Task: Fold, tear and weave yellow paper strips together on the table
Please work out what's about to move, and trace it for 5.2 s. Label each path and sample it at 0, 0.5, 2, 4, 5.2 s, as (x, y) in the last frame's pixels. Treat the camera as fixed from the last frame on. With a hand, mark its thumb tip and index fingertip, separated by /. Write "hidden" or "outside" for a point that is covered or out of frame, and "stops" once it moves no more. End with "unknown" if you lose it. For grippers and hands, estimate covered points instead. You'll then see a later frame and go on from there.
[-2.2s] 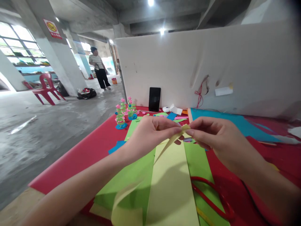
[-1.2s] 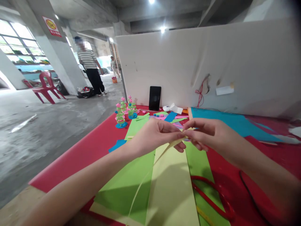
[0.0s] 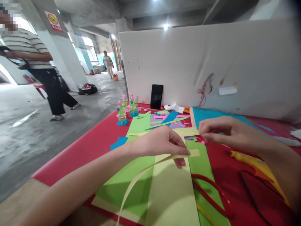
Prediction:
long yellow paper strip: (147, 168) (151, 163) (148, 155) (178, 144) (188, 140)
left hand: (191, 154)/(190, 162) (188, 148)/(184, 155) (175, 143)/(175, 149) (183, 141)/(174, 144) (179, 137)/(173, 140)
right hand: (201, 139)/(205, 144) (203, 142)/(210, 146) (205, 135)/(207, 136) (193, 145)/(186, 145) unknown

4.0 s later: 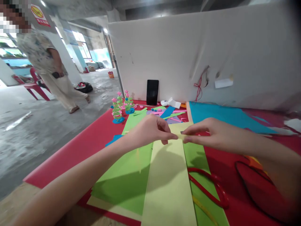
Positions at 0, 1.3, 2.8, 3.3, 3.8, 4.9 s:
long yellow paper strip: (173, 140) (183, 135) (204, 135) (208, 149) (210, 143) (167, 133)
left hand: (178, 137)/(169, 140) (173, 133)/(168, 135) (169, 131)/(168, 133) (172, 134)/(170, 136) (171, 128)/(171, 129) (175, 135)/(179, 138)

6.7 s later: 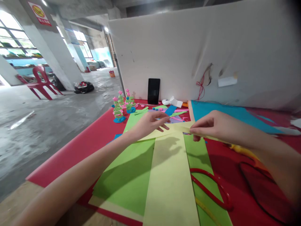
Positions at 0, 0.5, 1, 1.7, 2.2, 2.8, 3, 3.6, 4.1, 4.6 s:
long yellow paper strip: (219, 140) (187, 134) (204, 138) (179, 134) (183, 134) (181, 138) (180, 140) (164, 123) (171, 132) (180, 141)
left hand: (170, 120)/(171, 122) (181, 131)/(181, 138) (177, 125)/(174, 131) (169, 122)/(172, 122) (172, 131)/(171, 136) (179, 136)/(177, 137) (179, 139)/(178, 141) (164, 122)/(161, 124) (171, 132)/(168, 136) (180, 141)/(178, 146)
right hand: (193, 130)/(197, 140) (182, 129)/(180, 132) (186, 130)/(184, 132) (188, 134)/(185, 138) (190, 134)/(189, 138) (186, 137)/(184, 140) (184, 140)/(182, 142) (209, 122)/(210, 126) (187, 134)/(191, 144) (185, 139)/(186, 148)

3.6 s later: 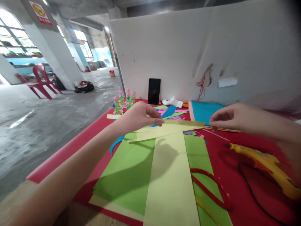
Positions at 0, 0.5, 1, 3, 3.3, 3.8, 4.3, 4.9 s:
long yellow paper strip: (165, 123) (172, 133) (181, 141) (172, 125) (179, 127) (180, 128) (174, 125) (179, 127)
left hand: (165, 122)/(162, 124) (172, 132)/(169, 136) (181, 141)/(179, 146) (174, 125)/(173, 128) (178, 126)/(177, 129) (179, 131)/(178, 135) (169, 126)/(168, 128) (176, 125)/(180, 127)
right hand: (210, 123)/(210, 126) (188, 134)/(192, 144) (186, 139)/(187, 148) (204, 124)/(204, 127) (191, 128)/(190, 131) (194, 127)/(192, 129) (229, 111)/(225, 110) (196, 125)/(196, 128)

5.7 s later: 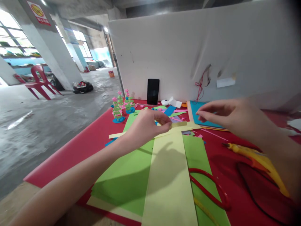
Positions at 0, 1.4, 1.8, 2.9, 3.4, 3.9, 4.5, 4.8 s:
long yellow paper strip: (160, 126) (165, 132) (171, 122) (198, 111) (195, 110) (211, 95) (199, 139) (196, 130)
left hand: (169, 124)/(172, 127) (180, 131)/(186, 135) (166, 124)/(168, 128) (159, 120)/(162, 122) (156, 118)/(157, 120) (163, 110)/(166, 105) (149, 153)/(150, 153) (143, 151)/(140, 156)
right hand: (197, 117)/(196, 117) (188, 132)/(183, 134) (207, 120)/(207, 120) (247, 101)/(246, 98) (247, 103)/(247, 100) (253, 82)/(236, 85) (153, 153)/(153, 154) (167, 135)/(167, 144)

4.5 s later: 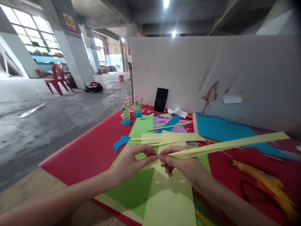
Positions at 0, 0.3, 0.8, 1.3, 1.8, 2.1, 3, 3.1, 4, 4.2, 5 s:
long yellow paper strip: (205, 149) (203, 140) (183, 135) (174, 137) (172, 140) (131, 143) (171, 136) (169, 135) (144, 164) (164, 147) (195, 136)
left hand: (157, 157)/(156, 157) (151, 154)/(147, 158) (142, 143)/(140, 147) (133, 129)/(138, 123) (195, 135)/(200, 124) (199, 140)/(203, 131) (202, 133)/(210, 142) (201, 132)/(212, 142) (193, 139)/(196, 153) (187, 136)/(191, 149) (196, 138)/(198, 147)
right hand: (161, 157)/(159, 158) (174, 142)/(173, 151) (218, 122)/(219, 127) (214, 121)/(213, 128) (204, 129)/(192, 132) (208, 130)/(193, 128) (207, 142)/(208, 132) (205, 143)/(204, 132) (216, 131)/(214, 132) (238, 120)/(236, 118) (199, 128)/(194, 133)

